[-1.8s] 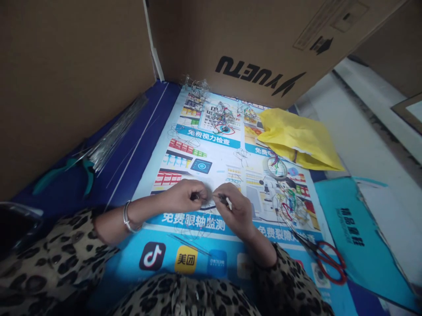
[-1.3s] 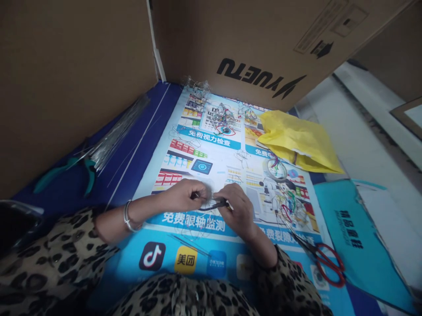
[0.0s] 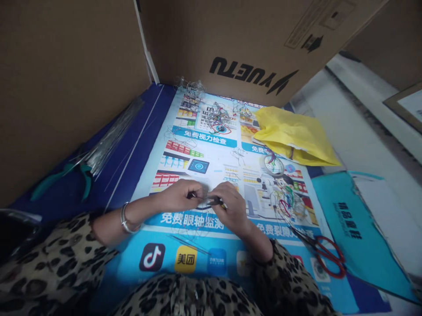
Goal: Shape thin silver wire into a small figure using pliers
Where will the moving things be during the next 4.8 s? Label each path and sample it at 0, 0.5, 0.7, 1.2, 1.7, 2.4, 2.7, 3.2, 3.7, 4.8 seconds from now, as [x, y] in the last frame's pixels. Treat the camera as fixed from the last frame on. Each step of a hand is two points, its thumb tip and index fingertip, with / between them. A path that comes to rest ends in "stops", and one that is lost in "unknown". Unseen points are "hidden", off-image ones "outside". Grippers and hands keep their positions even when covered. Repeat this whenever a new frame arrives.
yellow-handled needle-nose pliers: [219, 202] [222, 200] [223, 199] [222, 200] [221, 200] [225, 196] [225, 195] [244, 187] [226, 199] [221, 201]
right hand: [215, 199]/[208, 199] [215, 197]/[212, 197] [217, 196]/[213, 196] [217, 197]/[212, 198] [215, 198]/[212, 199] [217, 194]/[216, 196] [216, 193]/[216, 195] [245, 188]/[234, 186] [220, 202]/[225, 195] [217, 205]/[223, 198]

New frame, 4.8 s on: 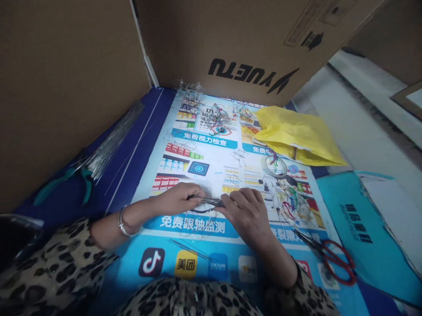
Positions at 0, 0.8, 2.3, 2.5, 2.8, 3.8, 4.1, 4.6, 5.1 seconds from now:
right hand: [217, 208]/[224, 201] [215, 209]/[224, 207] [216, 210]/[225, 207] [216, 210]/[225, 207] [216, 210]/[226, 209] [215, 210]/[219, 212] [214, 210]/[222, 207] [215, 210]/[223, 206] [214, 211]/[222, 213]

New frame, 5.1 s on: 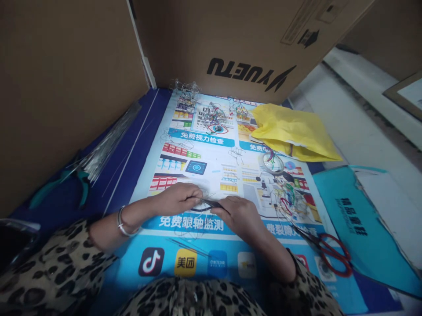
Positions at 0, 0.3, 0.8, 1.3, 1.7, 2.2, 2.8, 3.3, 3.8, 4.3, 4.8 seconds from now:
yellow-handled needle-nose pliers: [218, 205] [217, 204] [217, 204] [218, 204] [219, 202] [219, 201] [219, 202] [219, 201] [219, 201] [227, 205] [226, 211]
left hand: [199, 199]/[194, 206] [198, 198]/[194, 206] [200, 200]/[193, 206] [201, 199]/[194, 207] [199, 199]/[198, 203] [204, 192]/[207, 187] [211, 197]/[212, 199] [205, 188]/[203, 192] [203, 190]/[204, 194] [199, 187]/[197, 192] [201, 186]/[197, 192]
right hand: [212, 209]/[220, 210] [212, 208]/[218, 209] [214, 209]/[222, 205] [215, 208]/[224, 206] [213, 207]/[222, 207] [213, 206]/[222, 204] [214, 206]/[223, 206] [216, 205]/[224, 205] [215, 206]/[223, 204] [222, 208]/[226, 206] [222, 216]/[227, 213]

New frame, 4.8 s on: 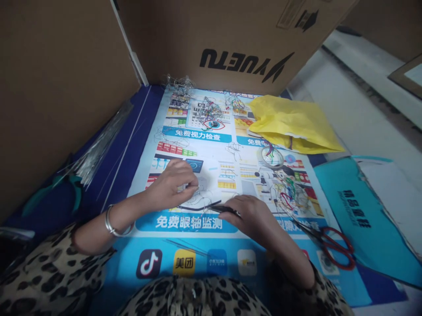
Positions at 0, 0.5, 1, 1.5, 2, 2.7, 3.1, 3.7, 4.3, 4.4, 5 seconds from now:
yellow-handled needle-nose pliers: [224, 209] [224, 208] [222, 203] [222, 200] [222, 198] [222, 198] [221, 198] [222, 198] [223, 194] stops
small silver wire figure: [197, 196] [198, 197] [199, 193] [199, 191] [201, 189] [203, 191] [204, 192] [201, 190] [202, 187] stops
left hand: [196, 186]/[193, 191] [197, 186]/[195, 191] [195, 188]/[192, 192] [194, 184]/[192, 189] [198, 187]/[202, 190] [197, 197]/[201, 201] [198, 201]/[199, 207] [196, 193]/[195, 198] [199, 191]/[199, 196] [200, 191]/[201, 196] [204, 188]/[202, 193]
right hand: [220, 215]/[225, 211] [219, 213]/[224, 210] [218, 207]/[228, 207] [218, 206]/[226, 204] [219, 203]/[226, 201] [219, 202]/[227, 201] [219, 203]/[227, 202] [219, 202]/[227, 201] [220, 198]/[226, 195] stops

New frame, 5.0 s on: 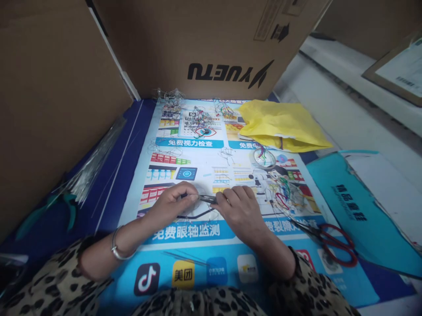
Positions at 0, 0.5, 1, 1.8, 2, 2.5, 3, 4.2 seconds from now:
yellow-handled needle-nose pliers: [215, 200] [215, 201] [214, 201] [215, 201] [220, 200] [247, 186] [212, 195] [211, 194]
left hand: [197, 196]/[196, 201] [195, 196]/[196, 201] [194, 195]/[195, 199] [193, 193]/[193, 198] [191, 190]/[193, 194] [187, 186]/[189, 190] [189, 190]/[191, 192] [189, 194]/[190, 198]
right hand: [214, 204]/[219, 199] [213, 206]/[219, 201] [212, 206]/[218, 200] [210, 208]/[218, 204] [216, 206]/[221, 203] [250, 189]/[231, 173] [213, 200]/[216, 188] [212, 200]/[214, 188]

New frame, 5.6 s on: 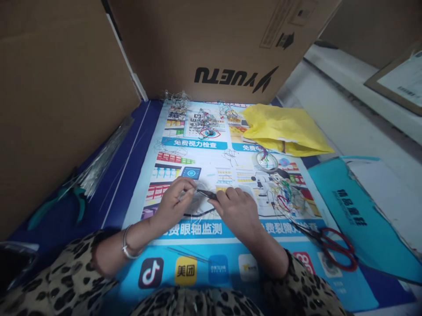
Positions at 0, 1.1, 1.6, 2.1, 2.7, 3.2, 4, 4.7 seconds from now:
yellow-handled needle-nose pliers: [214, 196] [215, 197] [214, 196] [216, 198] [255, 192] [251, 186] [248, 185] [225, 193]
left hand: [193, 190]/[195, 194] [195, 191]/[197, 194] [193, 191]/[197, 193] [193, 192]/[198, 193] [192, 189]/[193, 190] [193, 189]/[194, 192] [196, 190]/[197, 191] [198, 192]/[202, 190]
right hand: [211, 200]/[221, 200] [213, 200]/[222, 199] [211, 200]/[221, 201] [212, 203]/[222, 201] [252, 194]/[260, 197] [246, 186]/[253, 188] [243, 188]/[250, 187] [220, 194]/[226, 191]

